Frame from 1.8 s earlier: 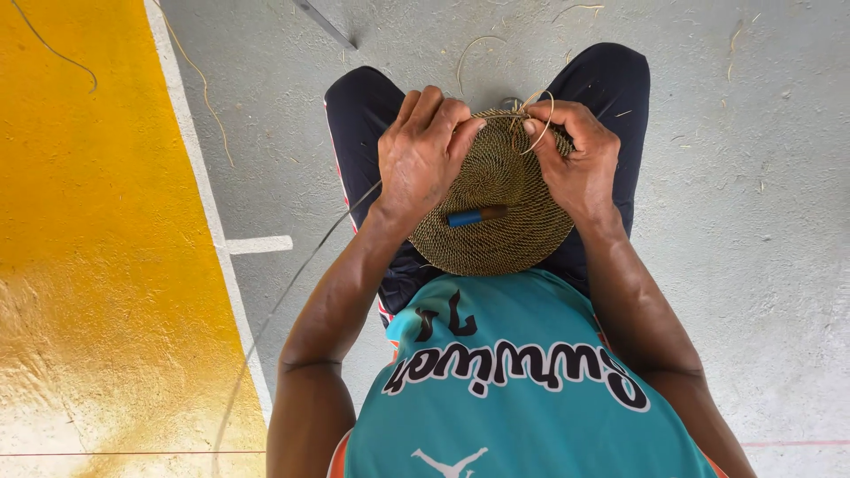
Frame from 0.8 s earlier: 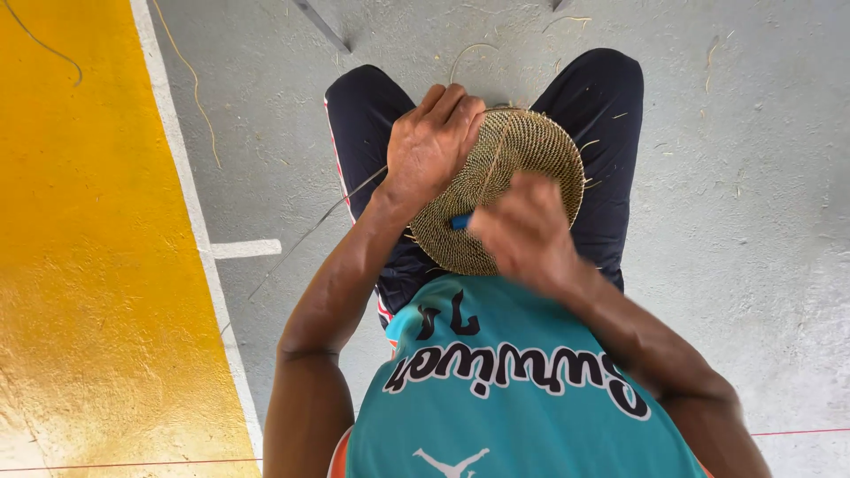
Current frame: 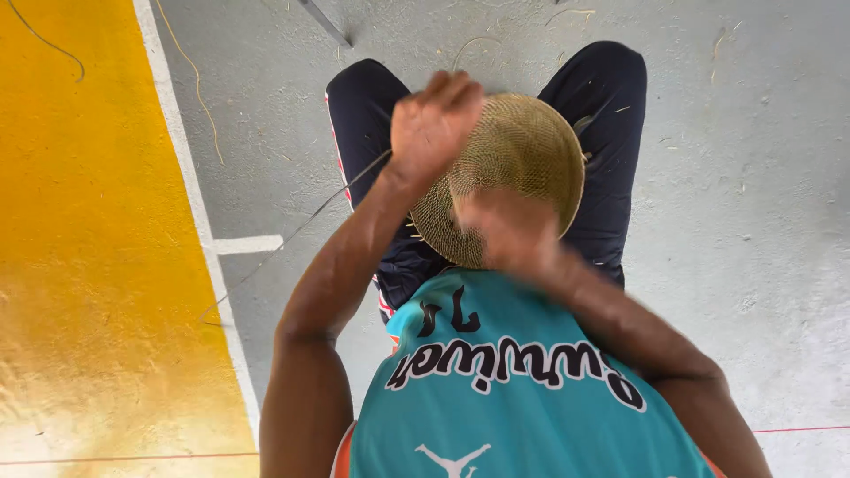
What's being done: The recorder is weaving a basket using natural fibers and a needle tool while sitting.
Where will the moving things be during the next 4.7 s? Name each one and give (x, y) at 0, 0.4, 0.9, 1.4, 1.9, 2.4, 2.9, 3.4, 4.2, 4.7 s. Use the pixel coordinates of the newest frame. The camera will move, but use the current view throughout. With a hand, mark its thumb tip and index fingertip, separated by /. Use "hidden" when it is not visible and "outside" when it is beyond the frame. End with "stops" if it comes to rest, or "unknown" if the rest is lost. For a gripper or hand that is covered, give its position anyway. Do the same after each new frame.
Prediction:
round woven basket: (497, 179) (495, 182) (487, 185) (487, 193) (494, 193) (496, 192) (499, 186) (503, 198) stops
blue-handled awl: (477, 213) (477, 213) (477, 213) (477, 213) (477, 213) (477, 213) (473, 212) (588, 61) (576, 61) (566, 65)
short pale fiber strand: (465, 179) (617, 14) hidden hidden hidden hidden hidden hidden hidden hidden
left hand: (484, 108)/(469, 108) (480, 110)/(461, 101) (489, 115)/(471, 99) (493, 115)/(469, 107) (492, 117)/(478, 98) (491, 110)/(482, 106) (497, 115)/(490, 108) (496, 137)/(494, 117) (489, 147)/(494, 129) (496, 147)/(493, 134)
right hand: (487, 201)/(470, 196) (579, 71)/(584, 59) (504, 100)/(512, 90) (501, 117)/(502, 105) (514, 111)/(513, 100) (510, 78)/(520, 73) (484, 219)/(485, 199) (575, 79)/(577, 57) (575, 85)/(559, 51) (558, 91)/(548, 68)

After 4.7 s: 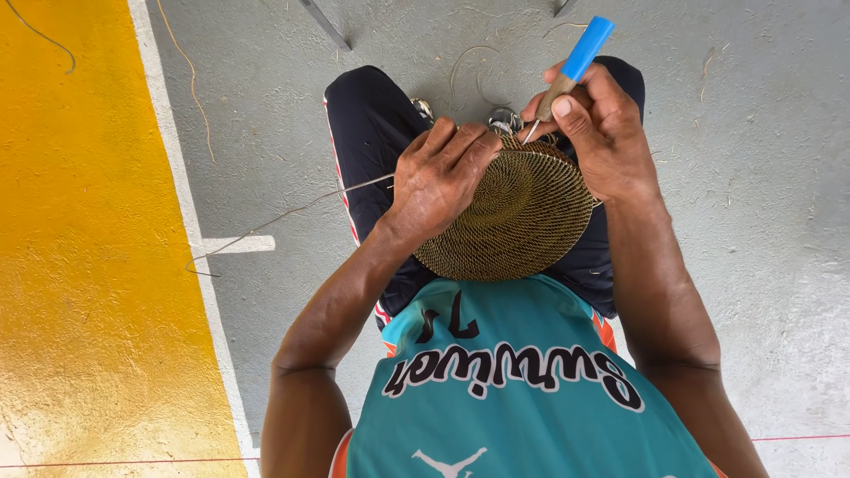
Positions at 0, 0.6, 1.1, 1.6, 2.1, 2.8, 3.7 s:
round woven basket: (505, 210) (498, 201) (475, 153) (387, 32) (374, 59) (397, 51) (434, 10)
blue-handled awl: (571, 74) (555, 59) (642, 60) (618, 84) (608, 76) (588, 79) (543, 196)
left hand: (496, 153)/(494, 140) (495, 136)/(492, 123) (425, 77)/(415, 69) outside (336, 15)/(334, 15) outside outside
right hand: (560, 99)/(550, 76) (548, 79)/(538, 69) (645, 55)/(633, 52) (618, 79)/(607, 76) (608, 73)/(598, 68) (589, 74)/(582, 71) (547, 199)/(544, 184)

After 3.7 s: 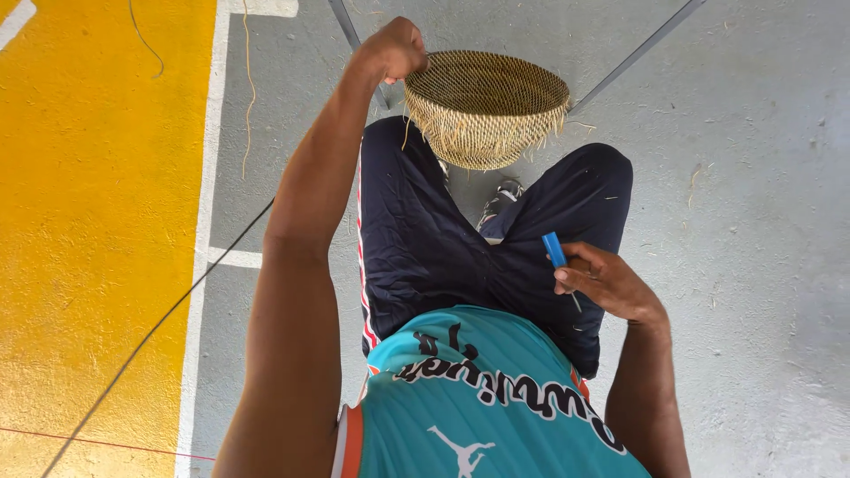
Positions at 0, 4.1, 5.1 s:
round woven basket: (486, 108) (512, 259) (520, 249)
blue-handled awl: (560, 266) (515, 238) (515, 238)
left hand: (425, 67)/(416, 68) (486, 191)/(482, 182) (284, 121)/(298, 128)

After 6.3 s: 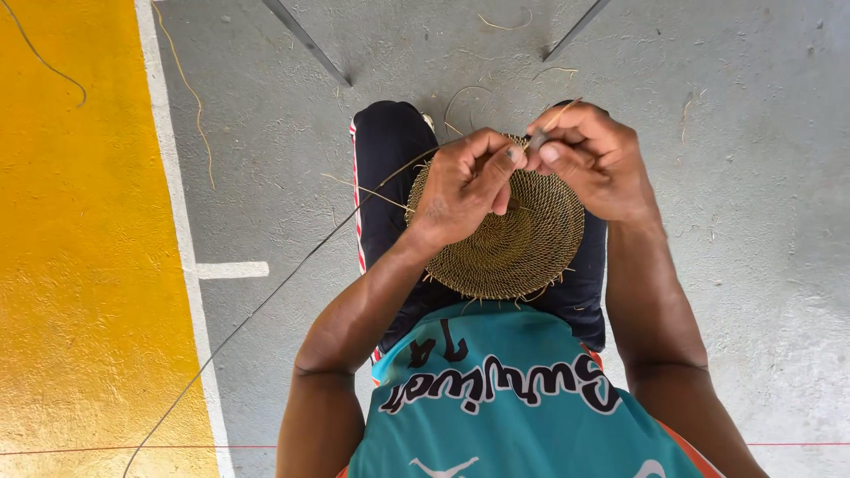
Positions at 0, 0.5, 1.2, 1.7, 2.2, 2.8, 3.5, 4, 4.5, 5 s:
small knife: (538, 141) (545, 144) (539, 149) (513, 156) (581, 141) (523, 137) (501, 143) hidden hidden hidden
long pale fiber strand: (412, 210) (412, 215) (409, 214) (396, 205) (501, 144) (386, 197) (382, 201) (351, 201) (306, 192) (350, 108)
left hand: (514, 150)/(518, 164) (513, 168)/(518, 183) (503, 175)/(511, 191) (496, 165)/(491, 161) (489, 162)/(480, 153) (494, 162)/(482, 150) (478, 143)/(471, 141) (429, 131)/(425, 131) (423, 130)/(426, 128) (463, 106)/(450, 87)
right hand: (547, 144)/(541, 127) (550, 146)/(557, 126) (546, 153)/(551, 132) (519, 165)/(516, 152) (585, 112)/(587, 91) (525, 143)/(523, 124) (509, 147)/(497, 126) outside unknown

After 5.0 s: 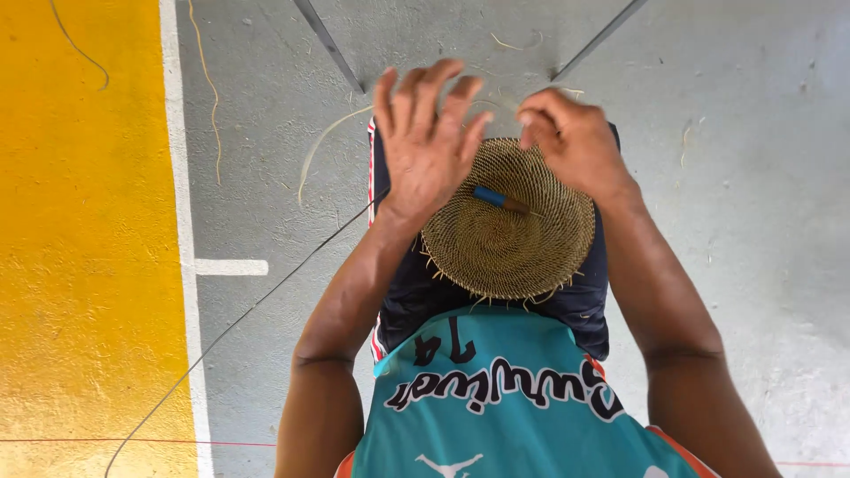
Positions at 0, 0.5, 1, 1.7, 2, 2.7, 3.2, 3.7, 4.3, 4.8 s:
round woven basket: (507, 219) (506, 202) (494, 215) (500, 218) (502, 217) (505, 217) (502, 214) (493, 211) stops
long pale fiber strand: (365, 110) (581, 40) (656, 88) (613, 83) (599, 84) (552, 83) (540, 83) (540, 93) stops
left hand: (479, 114)/(468, 94) (473, 132)/(470, 120) (487, 152)/(483, 141) (510, 143)/(505, 141) (506, 144)/(505, 141) (511, 144)/(509, 141) (509, 133)/(503, 132) (488, 154)/(472, 151) (495, 152)/(474, 149) (493, 141)/(490, 135)
right hand: (521, 121)/(522, 118) (573, 107)/(570, 103) (530, 117)/(530, 116) (535, 125)/(535, 125) (536, 123)/(537, 126) (523, 136)/(518, 141) (522, 144)/(521, 136) (519, 149)/(530, 146) (511, 145)/(525, 145) (509, 151)/(522, 138)

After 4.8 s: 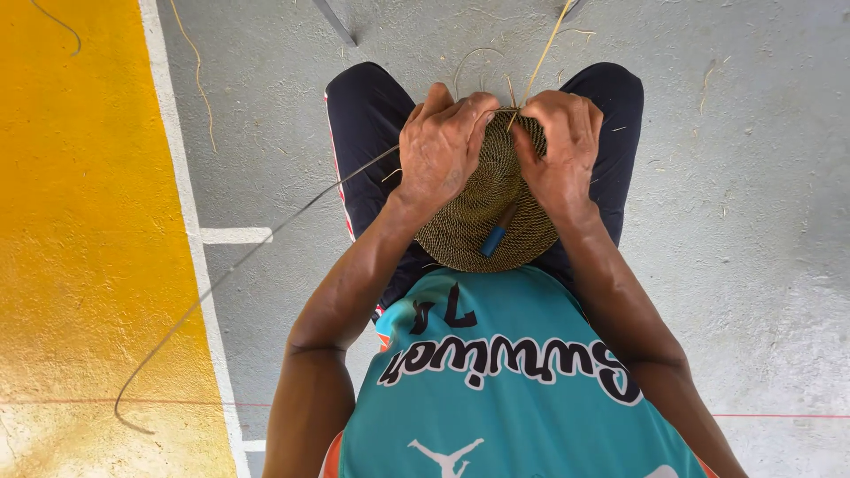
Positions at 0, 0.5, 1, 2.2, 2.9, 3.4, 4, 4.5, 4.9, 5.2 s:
round woven basket: (487, 193) (499, 192) (502, 197) (501, 195) (503, 198) (503, 199) (503, 200) (496, 196) (494, 191) (497, 178)
long pale fiber strand: (545, 56) (514, 131) (507, 167) (522, 120) (526, 137) (507, 171) (503, 181) (522, 135) (541, 109) (493, 180)
left hand: (493, 114)/(490, 107) (487, 115)/(486, 112) (484, 127)/(511, 101) (485, 123)/(499, 99) (506, 124)/(486, 126) (506, 125)/(485, 129) (506, 123)/(486, 126) (492, 114)/(483, 109) (490, 110)/(481, 107) (487, 94)/(481, 90)
right hand: (513, 124)/(527, 110) (480, 225)/(481, 231) (599, 111)/(607, 98) (524, 98)/(524, 100) (492, 200)/(497, 178) (481, 215)/(482, 209) (467, 254)/(472, 242) (526, 165)/(516, 159) (500, 152)/(495, 149) (486, 277)/(491, 277)

